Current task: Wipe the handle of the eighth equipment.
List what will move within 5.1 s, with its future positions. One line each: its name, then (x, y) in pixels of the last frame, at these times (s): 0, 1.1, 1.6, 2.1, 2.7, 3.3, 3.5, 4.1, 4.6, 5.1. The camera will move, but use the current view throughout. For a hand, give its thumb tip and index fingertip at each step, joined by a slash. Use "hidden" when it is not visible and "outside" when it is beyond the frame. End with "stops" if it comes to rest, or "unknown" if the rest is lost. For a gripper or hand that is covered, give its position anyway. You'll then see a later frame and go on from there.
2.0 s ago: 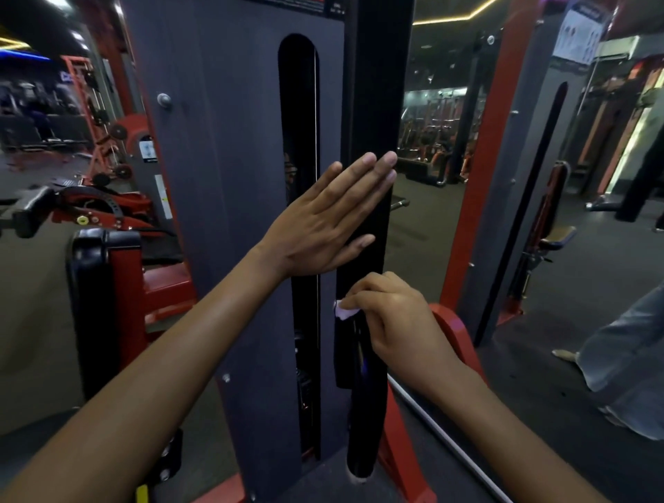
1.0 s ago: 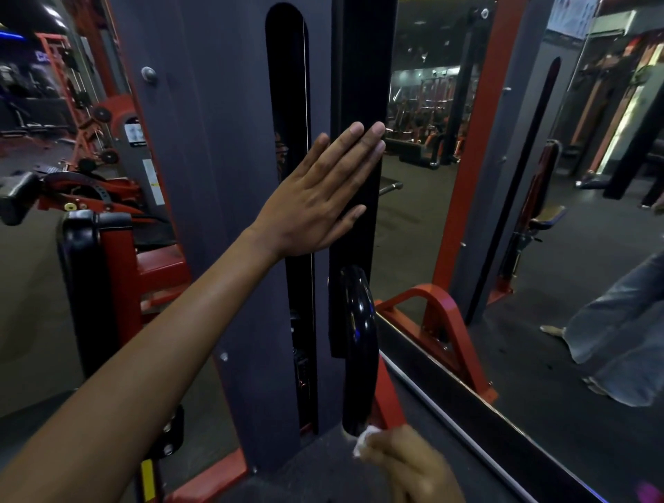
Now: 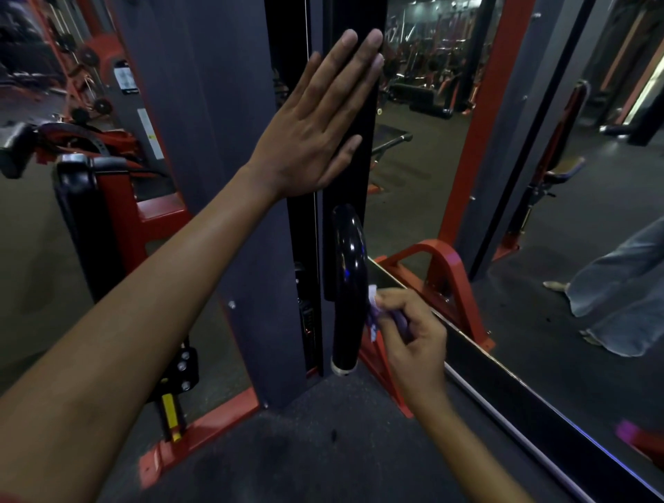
white wet wipe: (375, 309) (378, 234) (382, 330) (400, 292) (319, 228) (352, 305) (361, 327) (330, 207) (358, 278) (363, 334)
left hand: (359, 121)/(365, 52) (369, 123)/(374, 53) (369, 122)/(373, 52) (370, 121)/(378, 53) (362, 131)/(392, 92) (358, 136)/(385, 119) (364, 135)/(389, 119) (360, 134)/(386, 118) (361, 135)/(388, 121) (364, 135)/(390, 122)
right hand: (377, 312)/(371, 310) (378, 236)/(375, 228) (375, 329)/(371, 331) (406, 293)/(397, 282) (327, 224)/(335, 238) (351, 320)/(350, 327) (351, 353)/(357, 349) (333, 225)/(339, 236) (357, 310)/(352, 317) (356, 377)/(354, 356)

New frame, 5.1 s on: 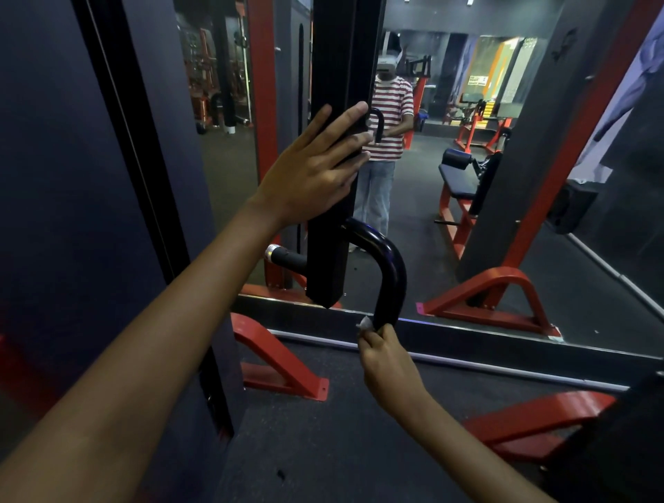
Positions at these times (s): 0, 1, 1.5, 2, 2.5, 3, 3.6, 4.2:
white wet wipe: (365, 325) (467, 230) (413, 218) (318, 194) (294, 219) (311, 266) (288, 270) (267, 257)
left hand: (357, 161)/(364, 147) (438, 223)/(420, 206) (390, 230)/(376, 221) (332, 215)/(321, 210) (324, 216)/(308, 221) (340, 198)/(341, 162) (333, 203)/(337, 166) (329, 208)/(335, 168)
right hand: (384, 357)/(370, 345) (469, 227)/(471, 226) (410, 214)/(416, 215) (319, 192)/(318, 190) (293, 221)/(296, 219) (313, 267)/(305, 256) (302, 274)/(288, 264) (280, 265)/(268, 253)

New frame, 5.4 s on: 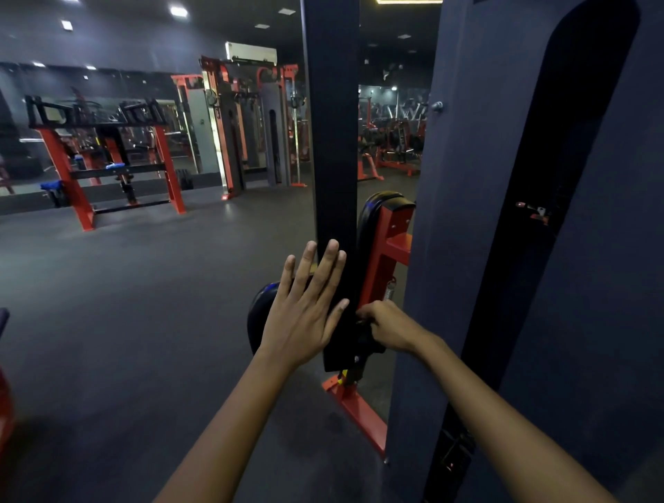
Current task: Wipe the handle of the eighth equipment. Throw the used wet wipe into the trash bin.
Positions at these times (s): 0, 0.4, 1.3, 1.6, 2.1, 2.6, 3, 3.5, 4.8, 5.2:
white wet wipe: hidden (413, 327) (412, 338) (358, 338) (412, 341) (361, 337) (416, 334) (357, 334) (82, 313) (111, 283)
left hand: (345, 298)/(335, 252) (344, 299)/(334, 252) (341, 303)/(333, 255) (343, 305)/(332, 255) (345, 308)/(331, 255) (344, 307)/(329, 255) (345, 307)/(331, 254) (344, 308)/(331, 256) (11, 339)/(0, 326) (59, 302)/(56, 295)
right hand: (375, 323)/(355, 326) (422, 324)/(415, 335) (405, 318)/(403, 318) (373, 356)/(364, 335) (417, 360)/(416, 349) (371, 365)/(362, 345) (430, 366)/(420, 342) (369, 368)/(359, 337) (84, 307)/(90, 310) (117, 276)/(118, 277)

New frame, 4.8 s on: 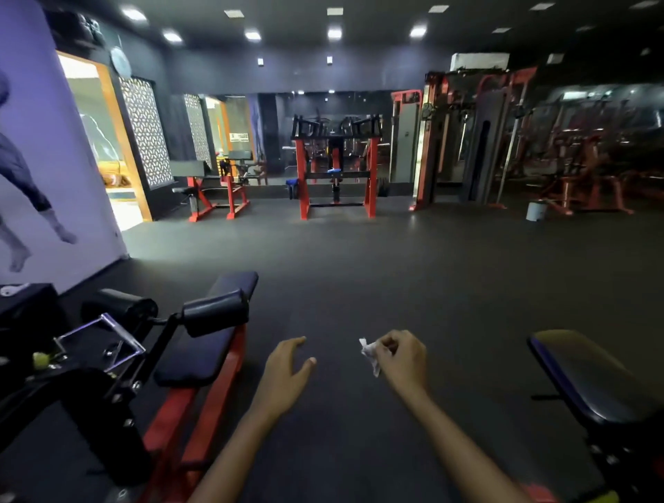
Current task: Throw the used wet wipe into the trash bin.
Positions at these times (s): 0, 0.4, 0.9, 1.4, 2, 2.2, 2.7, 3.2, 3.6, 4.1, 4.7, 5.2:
white wet wipe: (369, 355) (378, 313) (412, 254) (423, 237) (461, 213) (472, 209) (492, 210) (514, 196) (532, 180) (545, 172) (557, 166) (563, 163)
left hand: (311, 360)/(303, 340) (334, 318)/(330, 308) (371, 257)/(366, 251) (399, 235)/(397, 232) (435, 212)/(433, 210) (448, 206)/(446, 205) (474, 209)/(472, 209) (497, 197)/(497, 196) (516, 181)/(515, 181) (533, 170)/(532, 170) (547, 167)/(546, 166) (553, 165)/(552, 165)
right hand: (371, 347)/(377, 355) (385, 307)/(385, 309) (411, 251)/(414, 253) (427, 235)/(427, 235) (465, 212)/(464, 211) (474, 208)/(474, 207) (495, 208)/(495, 207) (516, 196)/(516, 195) (534, 179)/(534, 178) (548, 170)/(548, 170) (560, 164)/(559, 164) (565, 163)/(564, 162)

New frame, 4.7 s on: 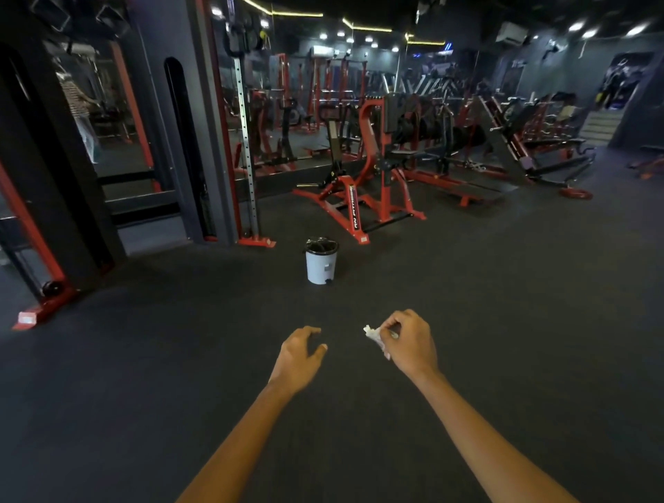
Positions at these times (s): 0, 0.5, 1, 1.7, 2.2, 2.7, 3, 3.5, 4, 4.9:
white wet wipe: (375, 337) (367, 232) (355, 203) (336, 181) (326, 181) (324, 181) (324, 185) (325, 189) (324, 191) hidden
left hand: (325, 338)/(320, 323) (339, 238)/(336, 234) (335, 208)/(332, 205) (319, 189)/(319, 189) (312, 183)/(309, 183) (311, 185)/(307, 187) stops
right hand: (385, 325)/(384, 327) (372, 229)/(371, 228) (359, 199)/(358, 198) (339, 181)/(338, 179) (329, 179)/(328, 179) (326, 181)/(326, 180) (326, 184)/(326, 183) (326, 188)/(326, 188) stops

